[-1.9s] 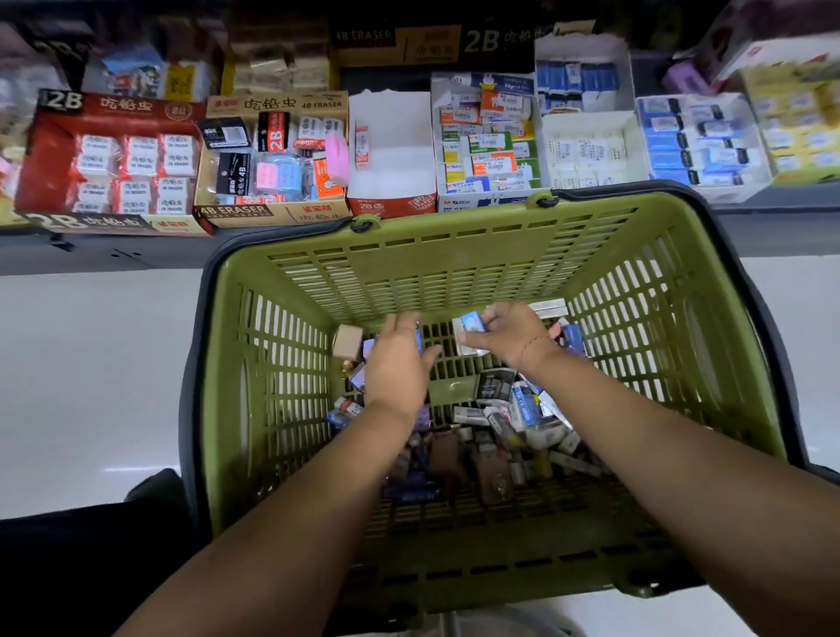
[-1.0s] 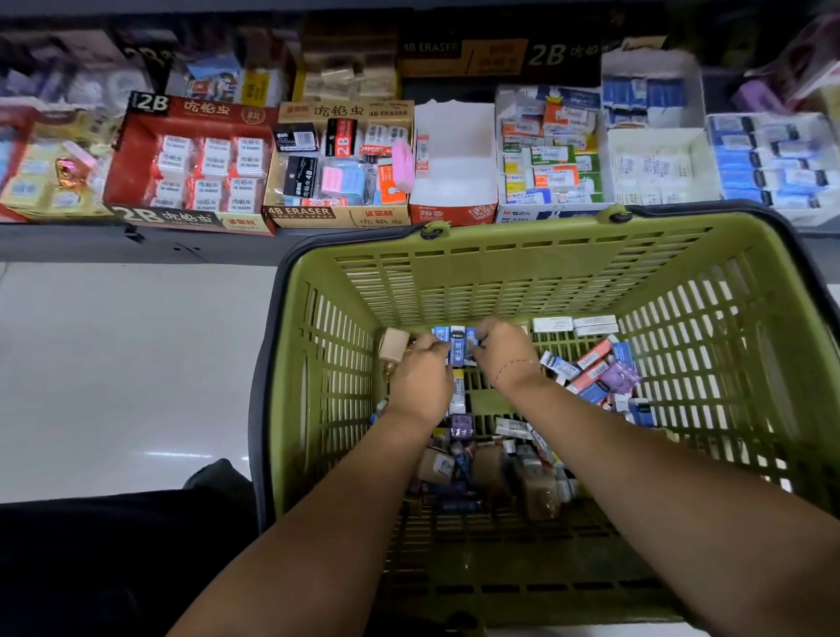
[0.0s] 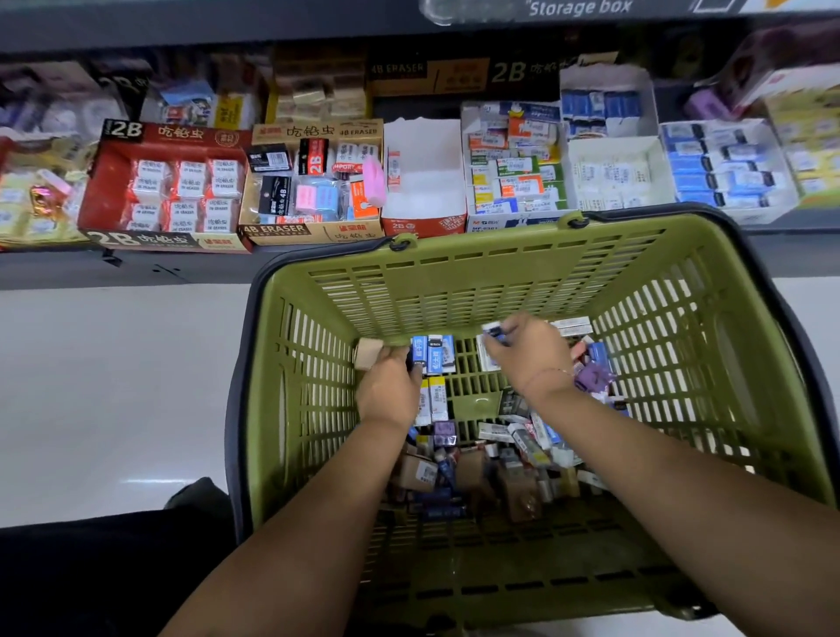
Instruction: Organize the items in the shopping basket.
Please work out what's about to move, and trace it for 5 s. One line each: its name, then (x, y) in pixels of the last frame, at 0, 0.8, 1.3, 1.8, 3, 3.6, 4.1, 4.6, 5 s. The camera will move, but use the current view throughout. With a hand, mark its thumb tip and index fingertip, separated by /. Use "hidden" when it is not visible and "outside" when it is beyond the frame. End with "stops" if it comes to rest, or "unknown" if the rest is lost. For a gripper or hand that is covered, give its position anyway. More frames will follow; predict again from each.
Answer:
white eraser: (531, 328) (531, 328) (526, 337) (506, 348) stops
white eraser: (572, 326) (572, 326) (572, 326) (572, 326) (530, 340) (526, 346) (515, 338) (525, 339) (532, 355)
left hand: (415, 358)/(404, 340) (421, 365)/(406, 340) (449, 376)/(440, 342) (494, 370)/(485, 341) (491, 384)/(496, 340) (497, 383)/(497, 340) (492, 385)/(495, 340) (489, 387)/(495, 342) (496, 383)/(493, 341)
right hand: (485, 332)/(500, 337) (468, 332)/(469, 326) (530, 345)/(536, 324) (506, 352)/(516, 357) (531, 361)/(530, 340) (524, 337)/(535, 335) (501, 329)/(513, 338) (523, 312)/(531, 326) (526, 343)/(544, 353)

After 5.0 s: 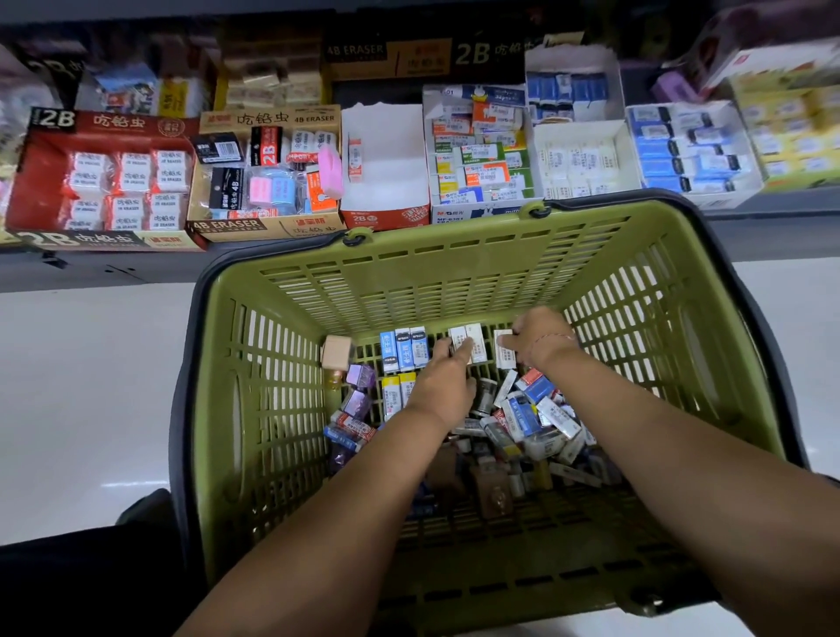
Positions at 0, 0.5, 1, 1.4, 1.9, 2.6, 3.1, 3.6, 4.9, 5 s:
white eraser: hidden hidden hidden hidden (520, 334) (506, 345) (506, 345) (510, 342) (507, 331) (507, 331)
black and grey box: (484, 395) (484, 395) (484, 395) (489, 399) hidden hidden hidden hidden (461, 395) (464, 395)
left hand: (468, 378)/(465, 335) (481, 369)/(467, 333) (480, 370)/(469, 335) (500, 421)/(494, 378) (464, 384)/(461, 358) (463, 379)/(458, 336) (467, 386)/(459, 339) (470, 383)/(460, 339) (472, 406)/(456, 364) (475, 406)/(456, 367)
right hand: (498, 335)/(517, 345) (488, 335)/(499, 340) (510, 346)/(522, 348) (540, 417)/(550, 389) (516, 318)/(519, 319) (486, 372)/(518, 363) (473, 385)/(518, 376) (503, 348)/(529, 355) (494, 407)/(516, 390) (493, 413)/(519, 396)

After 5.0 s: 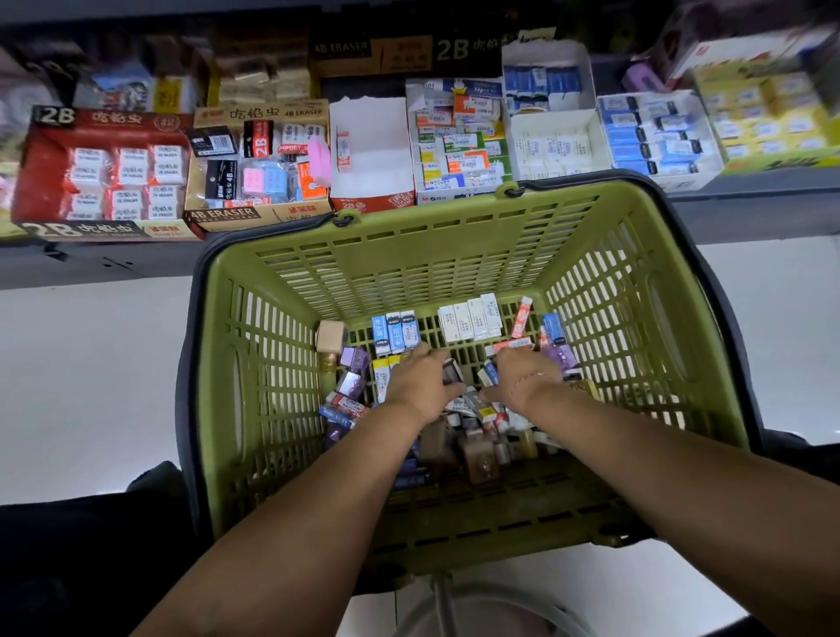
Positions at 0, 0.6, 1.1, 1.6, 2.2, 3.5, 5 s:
blue eraser with dark band: hidden hidden (487, 305) (427, 307) (421, 328) stops
black and grey box: (451, 373) (459, 384) (440, 350) (362, 357) (360, 359) (370, 393) (368, 381)
left hand: (463, 382)/(444, 348) (468, 404)/(459, 383) (451, 349)/(439, 346) (368, 355)/(362, 355) (360, 348)/(359, 351) (369, 383)/(350, 385) (362, 372)/(357, 379)
right hand: (480, 388)/(504, 373) (488, 356)/(500, 348) (471, 311)/(489, 308) (431, 306)/(436, 328) (428, 326)/(430, 337) (521, 405)/(494, 387) (425, 384)/(434, 379)

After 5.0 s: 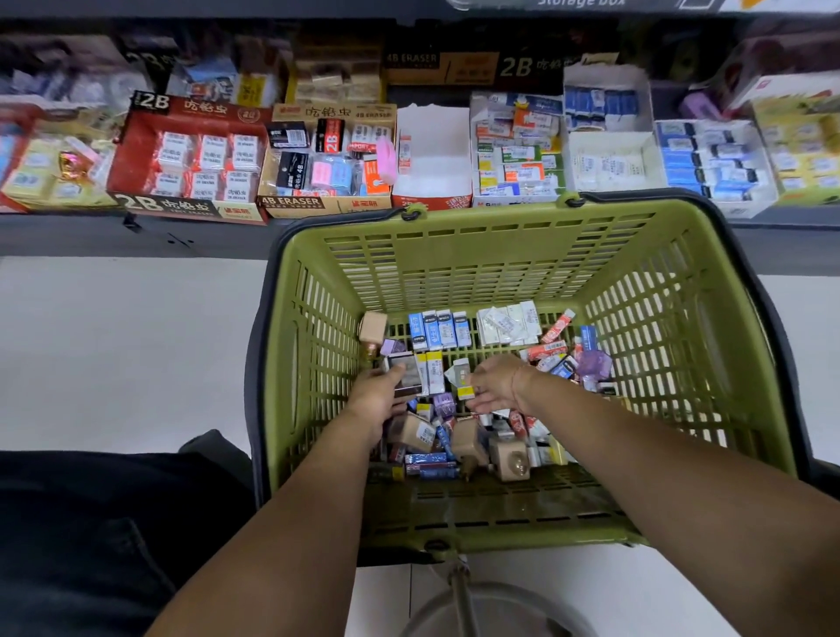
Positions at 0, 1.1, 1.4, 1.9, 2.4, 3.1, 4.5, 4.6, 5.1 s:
white eraser with yellow end: (462, 378) (455, 375) (455, 375) (455, 375) (457, 374) (442, 367) stops
white eraser: hidden (475, 374) (494, 352) (525, 318) stops
white eraser: hidden hidden (490, 405) (490, 405) (490, 405) (490, 405) (475, 398) (476, 396) (554, 312)
left hand: (402, 365)/(396, 371) (413, 364)/(405, 372) (408, 357)/(402, 368) (417, 356)/(397, 359) (416, 357)/(403, 361) (413, 354)/(400, 360) (395, 363)/(386, 370) (389, 372)/(381, 385) (511, 332)/(488, 315)
right hand: (460, 382)/(468, 380) (472, 376)/(486, 394) (494, 349)/(511, 354) (528, 327)/(537, 324) (462, 376)/(476, 391) (532, 379)/(517, 367) (480, 408)/(493, 404) (483, 405)/(497, 410) (559, 314)/(558, 315)

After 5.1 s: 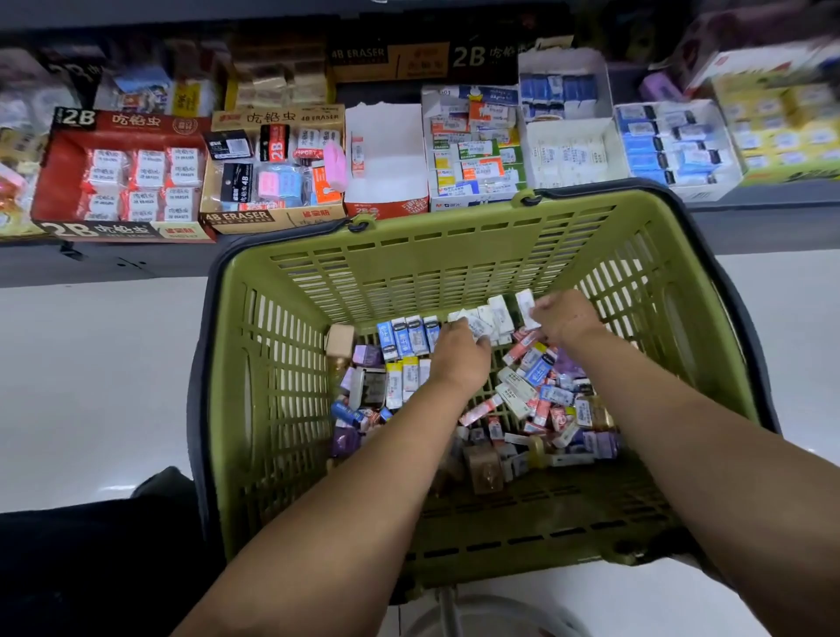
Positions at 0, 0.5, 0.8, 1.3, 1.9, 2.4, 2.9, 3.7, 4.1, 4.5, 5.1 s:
white eraser: (528, 309) (503, 317) (502, 314) (506, 319) (506, 319) (506, 319) (506, 319) hidden hidden hidden hidden
white eraser: hidden hidden hidden hidden hidden (530, 300) (528, 302) (512, 327) stops
red and white eraser: (527, 329) (527, 329) (527, 329) (527, 329) (527, 329) (527, 329) (527, 329) (527, 329) (527, 338) (493, 365) (473, 370)
red and white eraser: hidden hidden hidden hidden hidden hidden hidden hidden (528, 334) (508, 368) (491, 382)
left hand: (484, 334)/(460, 317) (478, 337)/(453, 312) (478, 338)/(442, 307) (471, 357)/(466, 353) (481, 369)/(474, 376) (469, 326)/(448, 310) (471, 330)/(444, 309) (484, 336)/(449, 310) (480, 332)/(445, 306) (451, 352)/(447, 357) (469, 379)/(482, 387)
right hand: (533, 311)/(533, 311) (508, 315)/(510, 311) (495, 320)/(504, 314) (503, 365)/(515, 361) (517, 397)/(519, 385) (506, 309)/(536, 304) (529, 297)/(533, 321) (514, 364)/(521, 317) (529, 352)/(527, 323) (494, 383)/(515, 370) (496, 386)/(511, 392)

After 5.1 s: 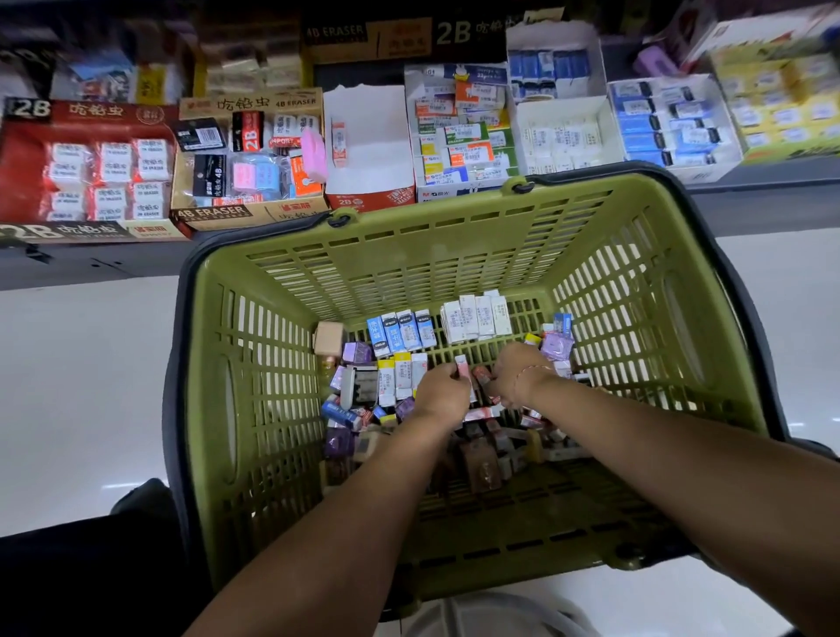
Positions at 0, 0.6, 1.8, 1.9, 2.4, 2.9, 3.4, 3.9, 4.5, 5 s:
red and white eraser: (482, 412) (482, 412) (495, 372) (488, 371) (484, 376) stops
white eraser: hidden hidden hidden hidden hidden hidden hidden hidden (509, 369) (496, 346)
left hand: (461, 376)/(474, 384) (457, 377)/(468, 375) (472, 367)/(457, 362) (471, 366)/(457, 360) (466, 364)/(458, 371) (462, 364)/(455, 368) (463, 362)/(456, 368) (462, 364)/(456, 369) (463, 363)/(457, 368) (456, 352)/(457, 367)
right hand: (489, 382)/(504, 388) (477, 387)/(490, 390) (495, 376)/(519, 389) (487, 380)/(505, 392) (484, 427)/(507, 432) (504, 368)/(508, 375) (495, 377)/(491, 380) (507, 433)/(524, 430) (511, 358)/(530, 377) (503, 340)/(513, 354)

